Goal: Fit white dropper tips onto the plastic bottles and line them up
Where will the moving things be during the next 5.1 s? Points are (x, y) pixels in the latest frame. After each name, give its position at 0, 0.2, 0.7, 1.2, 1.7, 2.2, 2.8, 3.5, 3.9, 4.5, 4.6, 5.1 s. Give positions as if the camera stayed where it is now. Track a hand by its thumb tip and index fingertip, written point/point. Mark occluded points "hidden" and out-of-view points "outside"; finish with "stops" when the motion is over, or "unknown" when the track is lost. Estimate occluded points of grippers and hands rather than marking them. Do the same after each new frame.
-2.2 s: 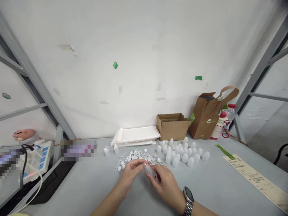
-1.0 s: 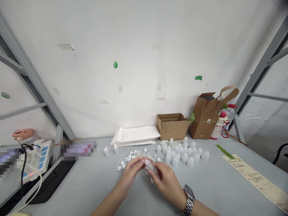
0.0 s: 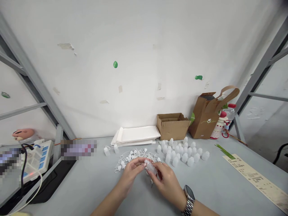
left hand: (147, 164)/(150, 161) (147, 163)/(150, 162) (146, 164)/(150, 161) (145, 165)/(149, 163) (145, 165)/(147, 163) (145, 161)/(148, 159) (147, 163)/(151, 157) (146, 165)/(152, 158) (145, 166)/(152, 158) (145, 164)/(152, 158) (144, 164)/(151, 159) (141, 160)/(146, 155)
right hand: (150, 171)/(150, 169) (149, 171)/(150, 170) (148, 170)/(149, 172) (147, 171)/(148, 174) (148, 173)/(149, 177) (147, 170)/(151, 172) (148, 170)/(150, 171) (150, 172)/(150, 173) stops

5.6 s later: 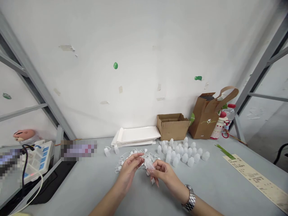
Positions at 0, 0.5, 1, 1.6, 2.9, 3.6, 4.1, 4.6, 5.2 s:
translucent plastic bottle: (149, 165) (149, 167) (156, 157) (152, 162) (149, 170) (148, 166) (148, 164) (148, 167) (148, 167)
white dropper tip: hidden hidden (146, 165) (144, 162) (143, 162) (141, 159) stops
left hand: (142, 158)/(144, 155) (148, 163)/(147, 156) (148, 174)/(147, 167) (143, 160)/(144, 161) (146, 162)/(143, 161) (144, 160)/(142, 159) (142, 159)/(141, 159) (143, 161)/(141, 160) (143, 159)/(143, 159)
right hand: (148, 170)/(152, 172) (147, 172)/(151, 174) (154, 159)/(156, 164) (150, 164)/(153, 168) (147, 174)/(151, 175) (151, 163)/(148, 178) (149, 167)/(150, 172) (147, 169)/(149, 175) (152, 165)/(149, 181)

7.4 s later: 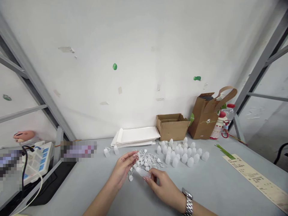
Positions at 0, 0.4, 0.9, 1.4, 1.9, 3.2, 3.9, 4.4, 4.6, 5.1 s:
translucent plastic bottle: (144, 173) (147, 167) (147, 168) (147, 167) (147, 167) (147, 167) (147, 168) (148, 166) (147, 167) (106, 149)
white dropper tip: (138, 170) (141, 162) (142, 162) (142, 161) (142, 162) (142, 162) (141, 164) (142, 161) (141, 161) (108, 142)
left hand: (136, 155)/(137, 152) (136, 154)/(139, 156) (137, 155)/(139, 159) (137, 155)/(139, 158) (137, 155)/(139, 158) (138, 156)/(140, 160) (139, 158)/(140, 163) (140, 157)/(144, 158) (145, 162)/(145, 161) (111, 144)/(108, 141)
right hand: (145, 177)/(149, 184) (148, 170)/(150, 178) (148, 169)/(150, 177) (149, 169)/(151, 177) (149, 169)/(151, 178) (148, 169)/(152, 178) (148, 170)/(152, 180) (149, 167)/(151, 176) (148, 168)/(149, 177) (147, 172)/(145, 173)

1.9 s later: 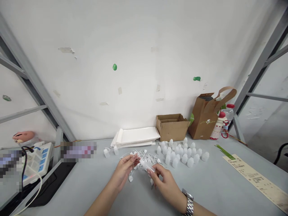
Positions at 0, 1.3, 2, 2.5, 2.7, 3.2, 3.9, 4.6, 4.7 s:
translucent plastic bottle: (147, 167) (147, 167) (147, 168) (148, 166) (147, 168) (106, 149) (99, 157) stops
white dropper tip: (142, 162) (142, 163) (141, 164) (143, 161) (141, 161) (108, 143) (100, 152) stops
left hand: (137, 155)/(139, 158) (138, 156)/(140, 160) (139, 158)/(140, 164) (140, 157)/(144, 159) (145, 163)/(146, 161) (111, 144)/(108, 142) (101, 152)/(98, 151) (109, 152)/(95, 142) (109, 147)/(96, 138)
right hand: (149, 170)/(151, 178) (148, 169)/(152, 179) (148, 170)/(153, 180) (149, 168)/(151, 177) (149, 169)/(149, 177) (148, 173)/(145, 174) (148, 173)/(145, 174) stops

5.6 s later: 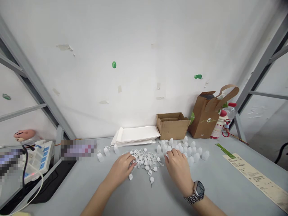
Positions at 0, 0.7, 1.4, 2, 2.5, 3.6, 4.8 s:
translucent plastic bottle: (167, 157) (164, 158) (148, 183) (148, 183) (148, 183) (147, 183) (150, 178)
left hand: (134, 161)/(137, 162) (139, 165)/(141, 166) (136, 160)/(137, 162) (135, 158)/(136, 161) (135, 161)/(138, 157) (133, 159)/(136, 162) (128, 153)/(132, 147)
right hand: (168, 154)/(168, 159) (166, 155)/(164, 159) (148, 180)/(147, 180) (146, 187)/(146, 184) (147, 187)/(146, 184) (147, 187)/(145, 183) (147, 179)/(147, 178)

